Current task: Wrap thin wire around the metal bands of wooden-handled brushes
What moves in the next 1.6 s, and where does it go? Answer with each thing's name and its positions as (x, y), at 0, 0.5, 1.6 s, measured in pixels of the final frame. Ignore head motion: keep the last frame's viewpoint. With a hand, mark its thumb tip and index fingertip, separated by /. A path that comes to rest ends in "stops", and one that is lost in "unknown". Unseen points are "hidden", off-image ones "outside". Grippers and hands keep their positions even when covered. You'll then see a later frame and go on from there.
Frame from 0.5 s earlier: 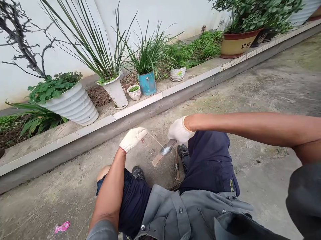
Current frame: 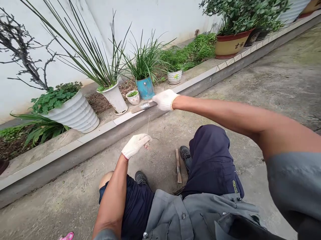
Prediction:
wooden-handled brush with metal band: (145, 106) (144, 127) (155, 116)
left hand: (150, 137)/(151, 143) (149, 129)/(149, 135) (154, 130)/(155, 135)
right hand: (161, 109)/(159, 105) (154, 120)/(153, 117) (162, 118)/(164, 117)

